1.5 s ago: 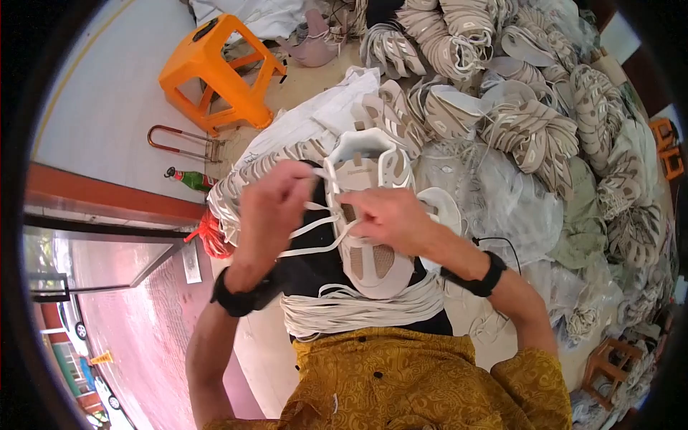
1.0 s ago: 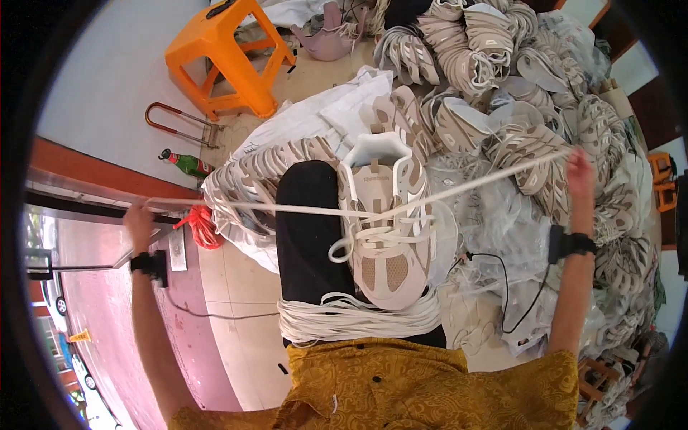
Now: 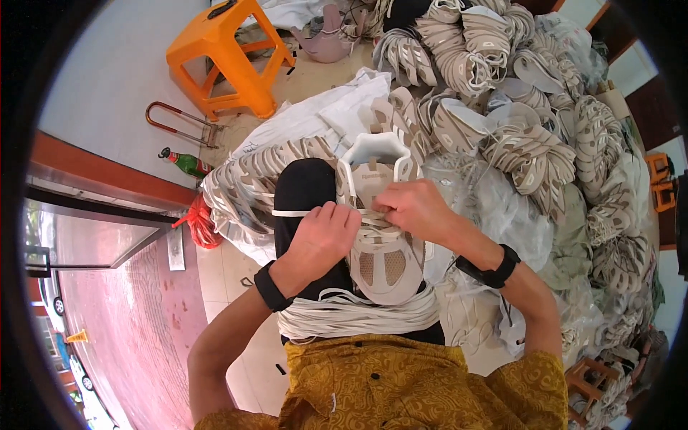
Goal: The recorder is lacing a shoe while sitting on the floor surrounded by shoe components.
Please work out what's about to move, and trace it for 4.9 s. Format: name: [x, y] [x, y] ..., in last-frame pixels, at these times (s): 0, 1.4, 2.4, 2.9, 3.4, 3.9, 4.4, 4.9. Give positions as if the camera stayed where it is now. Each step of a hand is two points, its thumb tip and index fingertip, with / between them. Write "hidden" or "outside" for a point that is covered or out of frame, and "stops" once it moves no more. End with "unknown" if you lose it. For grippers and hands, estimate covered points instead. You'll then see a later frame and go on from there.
white flat shoelace: [373, 224] [372, 215] [350, 225] [378, 220] [378, 220] [369, 227] [374, 222] [375, 219]
left hand: [344, 230]/[346, 223] [287, 196]/[294, 183] [92, 238]/[89, 242] [338, 221]/[339, 217] [365, 238]/[367, 232] [352, 236]/[352, 232] [345, 227]/[349, 214] [310, 202]/[324, 200]
right hand: [392, 213]/[384, 205] [432, 213]/[427, 213] [657, 206]/[655, 199] [418, 227]/[415, 223] [396, 229]/[398, 222] [388, 235]/[391, 228] [400, 225]/[398, 215] [405, 208]/[402, 201]

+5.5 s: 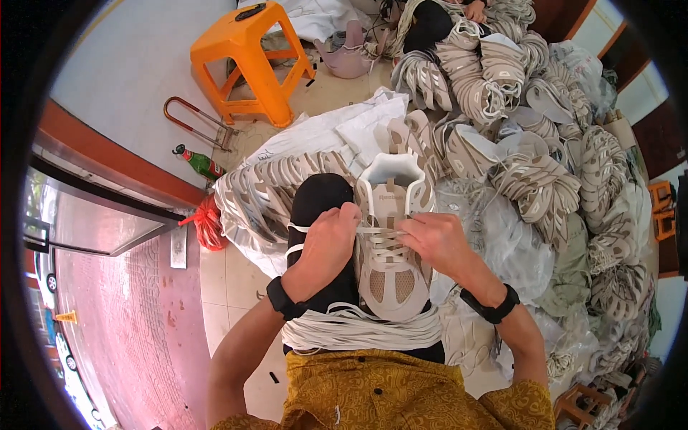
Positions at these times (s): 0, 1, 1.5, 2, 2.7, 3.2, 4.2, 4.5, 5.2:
white flat shoelace: [385, 238] [382, 243] [391, 243] [393, 243] [385, 256] [388, 251] [387, 244] [375, 242] [385, 239]
left hand: [355, 221]/[354, 216] [354, 238]/[358, 234] [365, 238]/[366, 227] [372, 230]/[371, 229] [396, 221]/[394, 222] [395, 226]/[396, 230] [364, 190]/[367, 194] [366, 190]/[371, 192] [320, 177]/[321, 173]
right hand: [401, 239]/[409, 235] [395, 242]/[399, 236] [419, 235]/[421, 228] [421, 237]/[424, 233] [405, 236]/[410, 232] [413, 234]/[412, 217] [392, 237]/[389, 222] [374, 223]/[383, 215] [413, 213]/[415, 212]

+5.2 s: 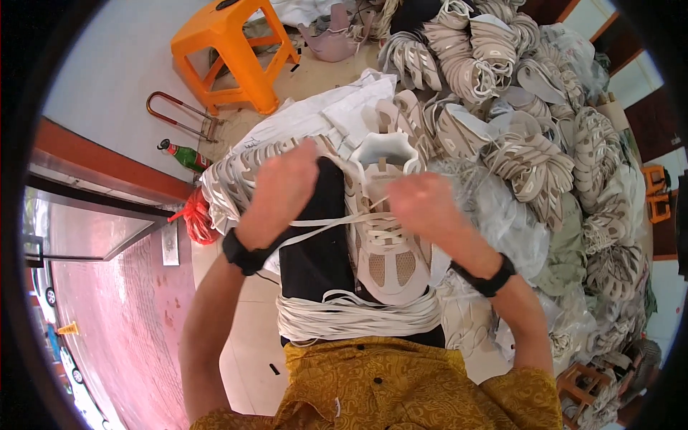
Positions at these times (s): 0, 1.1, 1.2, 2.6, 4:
left hand: [307, 161]/[308, 156] [363, 218]/[368, 211] [362, 219]/[367, 212] [366, 196]/[366, 186] [282, 119]/[295, 106]
right hand: [407, 194]/[409, 193] [403, 209]/[395, 201] [401, 210]/[393, 203] [419, 224]/[422, 222] [406, 192]/[408, 192]

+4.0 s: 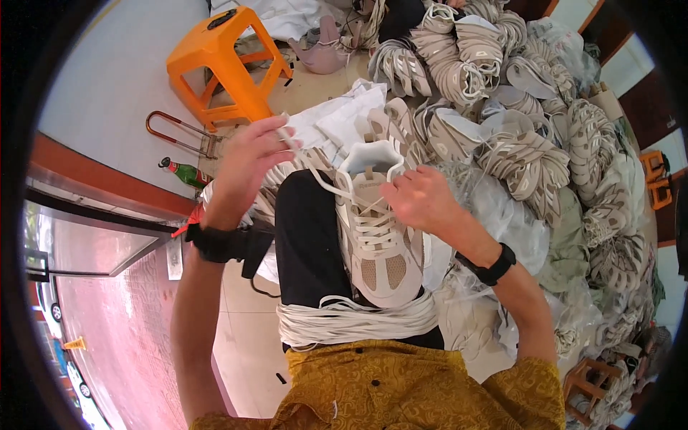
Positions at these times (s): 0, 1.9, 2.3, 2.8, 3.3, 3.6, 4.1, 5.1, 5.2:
white flat shoelace: [372, 218] [363, 237] [374, 228] [373, 231] [373, 233] [371, 235] [373, 236] stops
left hand: [273, 135]/[285, 122] [93, 218]/[98, 218] [347, 190]/[356, 177] [354, 207]/[362, 198] [355, 208]/[356, 207] [353, 216]/[354, 214] [356, 217]/[358, 212] [362, 216]/[369, 207] [363, 214]/[369, 204]
right hand: [396, 197]/[396, 197] [637, 245]/[636, 238] [405, 214]/[401, 208] [394, 213]/[398, 212] [382, 217]/[386, 213] [379, 222]/[382, 217] [379, 218]/[379, 217] [376, 214]/[376, 210] [373, 213]/[373, 209]

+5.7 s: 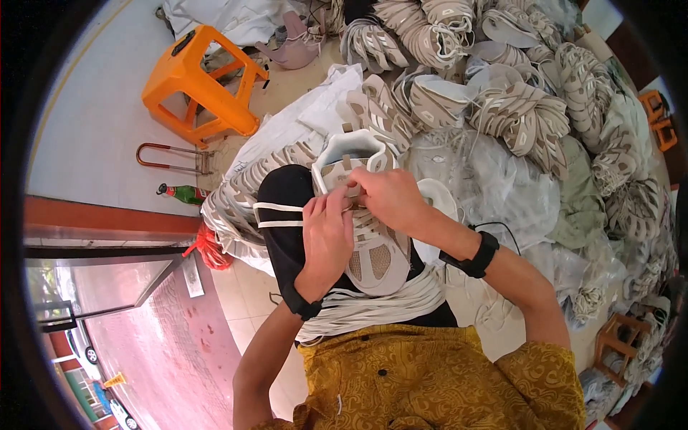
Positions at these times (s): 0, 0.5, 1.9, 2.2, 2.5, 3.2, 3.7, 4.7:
white flat shoelace: [362, 223] [358, 225] [362, 221] [358, 216] [354, 204] [347, 205] [329, 215] [353, 216]
left hand: [346, 214]/[347, 192] [348, 229]/[348, 210] [349, 202]/[347, 197] [316, 197]/[316, 193] [156, 221]/[153, 217] [110, 284]/[110, 284] [109, 283]/[108, 282] [327, 196]/[326, 183]
right hand: [360, 196]/[358, 186] [347, 201]/[346, 193] [377, 190]/[375, 185] [382, 183]/[379, 174] [454, 119]/[450, 114] [581, 86]/[577, 79] [636, 123]/[635, 116] [352, 190]/[344, 188]

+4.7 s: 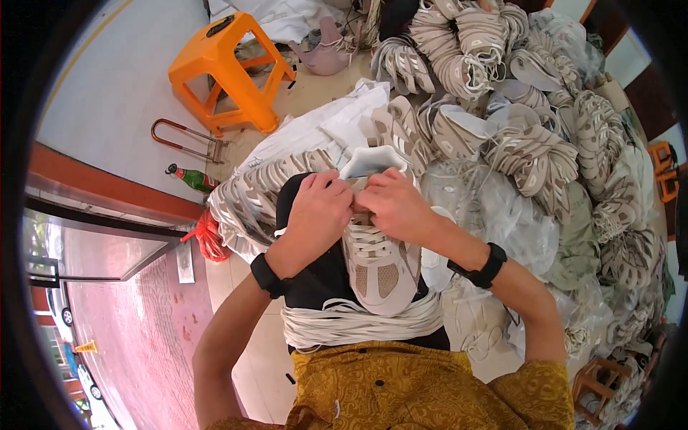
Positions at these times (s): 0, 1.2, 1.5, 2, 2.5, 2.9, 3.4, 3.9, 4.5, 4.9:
white flat shoelace: [370, 233] [367, 248] [373, 228] [374, 236] [379, 231] [374, 235] [382, 237] [375, 224] [362, 224] [371, 222]
left hand: [347, 210]/[349, 197] [326, 232]/[328, 226] [343, 222]/[342, 217] [361, 219]/[362, 215] [362, 214]/[362, 210] [358, 218]/[358, 214] [365, 225]/[365, 220] [347, 245]/[358, 225] [312, 217]/[315, 218] [324, 212]/[330, 204]
right hand: [373, 209]/[366, 205] [349, 225]/[350, 221] [397, 209]/[391, 198] [385, 211]/[372, 201] [388, 208]/[382, 204] [384, 203]/[376, 196] [383, 216]/[385, 208] [420, 207]/[422, 207] [429, 220]/[429, 210] [471, 188]/[464, 175]

